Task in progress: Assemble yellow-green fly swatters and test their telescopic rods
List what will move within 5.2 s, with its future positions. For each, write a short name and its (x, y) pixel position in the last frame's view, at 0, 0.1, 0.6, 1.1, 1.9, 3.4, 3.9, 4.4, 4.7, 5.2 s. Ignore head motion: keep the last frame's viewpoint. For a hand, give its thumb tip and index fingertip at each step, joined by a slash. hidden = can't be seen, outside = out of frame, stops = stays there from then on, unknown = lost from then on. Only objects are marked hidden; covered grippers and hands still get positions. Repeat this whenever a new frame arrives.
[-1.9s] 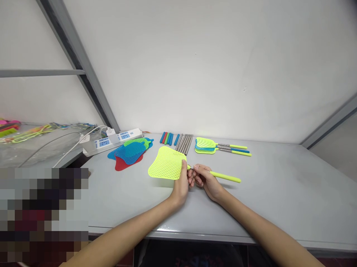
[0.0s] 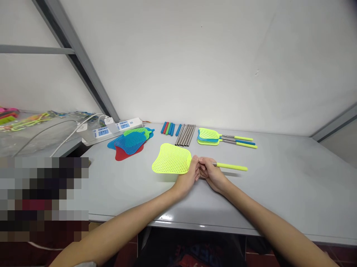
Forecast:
yellow-green telescopic fly swatter: (186, 161) (186, 161) (186, 162) (183, 158) (174, 152) (166, 154) (164, 162) stops
left hand: (198, 156)/(199, 173) (198, 157)/(201, 174) (197, 158)/(202, 174) (192, 153)/(192, 170) (183, 147)/(186, 160) (199, 155)/(200, 166) (198, 155)/(200, 171) (199, 155)/(201, 173) (199, 156)/(201, 173) (200, 160)/(204, 174)
right hand: (199, 160)/(206, 171) (199, 159)/(205, 172) (199, 160)/(205, 169) (204, 157)/(212, 167) (209, 153)/(214, 165) (202, 155)/(204, 169) (201, 158)/(203, 174) (200, 159)/(206, 174) stops

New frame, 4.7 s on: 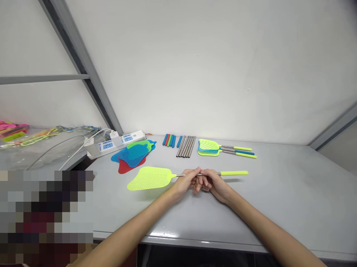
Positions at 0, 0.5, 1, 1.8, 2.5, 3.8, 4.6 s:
yellow-green telescopic fly swatter: (167, 176) (169, 177) (167, 175) (167, 173) (168, 175) (167, 170) (157, 175)
left hand: (201, 168)/(203, 186) (201, 172)/(206, 186) (200, 173)/(203, 186) (199, 169)/(196, 181) (199, 170)/(192, 179) (176, 159)/(185, 165) (196, 166)/(198, 181)
right hand: (202, 172)/(207, 185) (203, 173)/(206, 185) (203, 174)/(209, 185) (208, 170)/(215, 179) (211, 169)/(217, 181) (209, 164)/(212, 177) (200, 170)/(198, 190)

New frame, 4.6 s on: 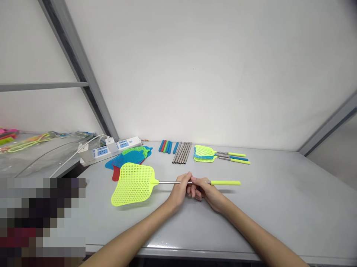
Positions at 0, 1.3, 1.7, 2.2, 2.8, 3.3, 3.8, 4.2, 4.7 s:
yellow-green telescopic fly swatter: (152, 182) (156, 178) (154, 176) (153, 174) (154, 172) stops
left hand: (192, 172)/(194, 188) (184, 165)/(191, 186) (181, 163)/(186, 182) (179, 160)/(182, 180) (177, 158)/(179, 179) (178, 159)/(177, 179) (176, 158)/(175, 178) (175, 158)/(172, 176) (182, 161)/(177, 179)
right hand: (196, 177)/(193, 197) (198, 176)/(198, 184) (200, 172)/(201, 180) (201, 170)/(204, 179) (203, 169)/(207, 179) (203, 170)/(208, 180) (204, 169)/(208, 180) (206, 168)/(211, 179) (204, 170)/(207, 182)

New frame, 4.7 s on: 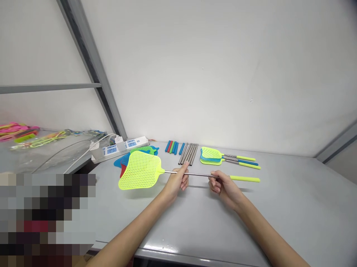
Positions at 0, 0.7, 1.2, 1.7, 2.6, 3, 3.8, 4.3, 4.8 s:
yellow-green telescopic fly swatter: (158, 171) (146, 175) (149, 177) (149, 177) (149, 180) (148, 177) (150, 179) (149, 172) (149, 175)
left hand: (189, 163)/(183, 181) (202, 176)/(202, 192) (202, 177)/(203, 191) (202, 176)/(203, 191) (201, 176)/(202, 195) (202, 175)/(198, 194) (200, 175)/(198, 189) (200, 172)/(194, 185) (200, 171)/(192, 184)
right hand: (212, 172)/(215, 185) (206, 176)/(205, 191) (203, 179)/(206, 192) (204, 178)/(207, 192) (205, 177)/(205, 190) (204, 176)/(204, 188) (203, 176)/(202, 187) (205, 174)/(213, 183) (206, 173)/(216, 181)

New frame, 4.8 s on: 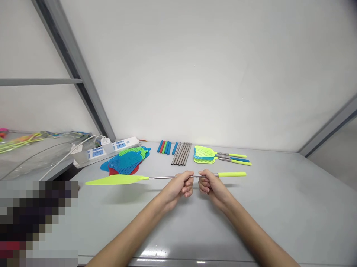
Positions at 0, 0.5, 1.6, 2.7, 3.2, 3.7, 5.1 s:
yellow-green telescopic fly swatter: (139, 178) (142, 178) (142, 176) (124, 182) (125, 184) (125, 185) (129, 174)
left hand: (194, 172)/(186, 185) (193, 171)/(185, 184) (188, 171)/(178, 183) (196, 176)/(194, 192) (196, 176)/(195, 192) (196, 177)/(197, 194) (194, 173)/(185, 183)
right hand: (200, 173)/(210, 181) (204, 172)/(214, 179) (212, 170)/(222, 179) (199, 177)/(200, 191) (199, 177)/(200, 191) (199, 177)/(201, 192) (202, 175)/(210, 185)

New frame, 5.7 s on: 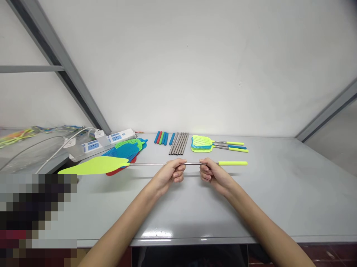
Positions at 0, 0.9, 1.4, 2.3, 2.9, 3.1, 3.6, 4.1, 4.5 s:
yellow-green telescopic fly swatter: (122, 164) (132, 152) (130, 147) (99, 165) (100, 166) (100, 168) (97, 171) (104, 165) (105, 165)
left hand: (187, 160)/(178, 170) (172, 152)/(160, 161) (171, 147)/(160, 159) (195, 163)/(192, 179) (195, 164)/(193, 182) (196, 165)/(193, 182) (197, 167)/(198, 179) (195, 165)/(193, 182) (192, 165)/(196, 183)
right hand: (201, 161)/(209, 170) (214, 154)/(224, 164) (214, 151)/(223, 164) (197, 164)/(199, 181) (197, 164)/(202, 182) (197, 165)/(202, 182) (199, 163)/(201, 180) (197, 165)/(200, 182) (196, 168)/(200, 182)

